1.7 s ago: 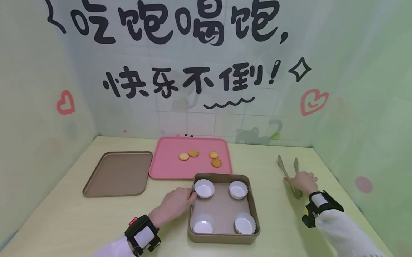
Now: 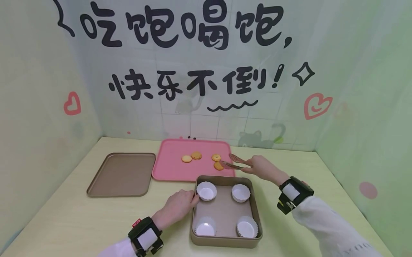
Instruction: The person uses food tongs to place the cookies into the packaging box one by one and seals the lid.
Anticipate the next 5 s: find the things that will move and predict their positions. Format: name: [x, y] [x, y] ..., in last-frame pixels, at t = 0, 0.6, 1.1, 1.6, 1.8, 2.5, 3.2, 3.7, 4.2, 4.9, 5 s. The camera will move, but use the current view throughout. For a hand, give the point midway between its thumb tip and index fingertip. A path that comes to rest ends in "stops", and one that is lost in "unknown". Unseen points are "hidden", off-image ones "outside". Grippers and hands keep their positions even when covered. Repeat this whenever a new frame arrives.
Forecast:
metal food tongs: [239, 163] [233, 166] [231, 165] [231, 165] [231, 165] [232, 165] [233, 165] [234, 163] [234, 170] [221, 186] [220, 186]
round golden-brown cookie: [219, 166] [219, 166] [219, 166] [219, 166] [219, 163] [220, 163] [220, 162] [221, 161] [219, 167] [207, 186] [206, 188]
right hand: [242, 170] [235, 170] [233, 170] [231, 171] [232, 171] [232, 170] [233, 170] [236, 169] [238, 175] [229, 190] [228, 190]

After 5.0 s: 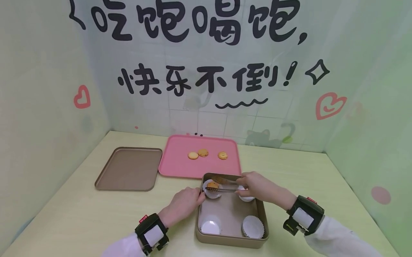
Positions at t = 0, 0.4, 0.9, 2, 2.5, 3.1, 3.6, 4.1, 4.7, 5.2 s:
metal food tongs: [229, 186] [237, 177] [238, 154] [233, 154] [233, 153] [236, 152] [248, 159] [260, 181] [259, 187] [258, 187]
round yellow patterned cookie: [223, 156] [223, 156] [223, 156] [223, 156] [223, 153] [225, 151] [231, 158] [243, 179] [245, 188] [244, 191]
right hand: [236, 189] [240, 179] [242, 158] [238, 156] [237, 156] [239, 156] [251, 164] [268, 184] [266, 188] [265, 185]

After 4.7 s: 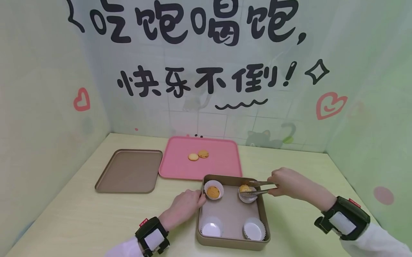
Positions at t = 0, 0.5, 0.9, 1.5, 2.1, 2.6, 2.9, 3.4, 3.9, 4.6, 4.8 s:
metal food tongs: [259, 188] [258, 188] [248, 173] [224, 152] [215, 152] [213, 152] [212, 153] [212, 152] [218, 150] [233, 170] [237, 186]
round golden-brown cookie: [203, 154] [203, 154] [203, 154] [203, 154] [203, 154] [203, 154] [202, 153] [202, 153] [207, 150] [215, 170] [216, 186]
right hand: [266, 189] [266, 186] [255, 175] [229, 154] [219, 152] [217, 153] [216, 153] [216, 153] [221, 153] [239, 173] [242, 186]

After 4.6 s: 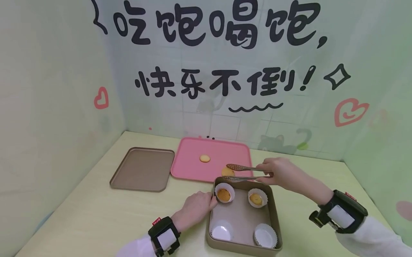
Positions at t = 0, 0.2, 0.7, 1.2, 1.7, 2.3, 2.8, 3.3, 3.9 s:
metal food tongs: [247, 173] [251, 189] [246, 222] [244, 222] [238, 167] [218, 156] stops
round golden-brown cookie: [228, 172] [229, 188] [224, 226] [222, 234] stops
right hand: [253, 176] [256, 190] [253, 216] [250, 215] [245, 172] [225, 158] [219, 156] stops

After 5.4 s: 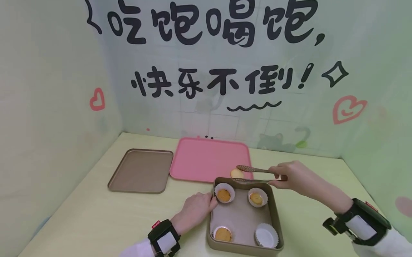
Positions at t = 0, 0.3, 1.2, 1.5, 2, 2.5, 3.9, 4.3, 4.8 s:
metal food tongs: [259, 175] [280, 201] [289, 230] [287, 227] [297, 173] [291, 170] [287, 178] stops
round pale plain cookie: [238, 174] [256, 199] [266, 231] [265, 235] stops
right hand: [265, 179] [287, 204] [297, 230] [295, 224] [300, 184] [289, 175] [280, 183] [281, 176] [267, 197]

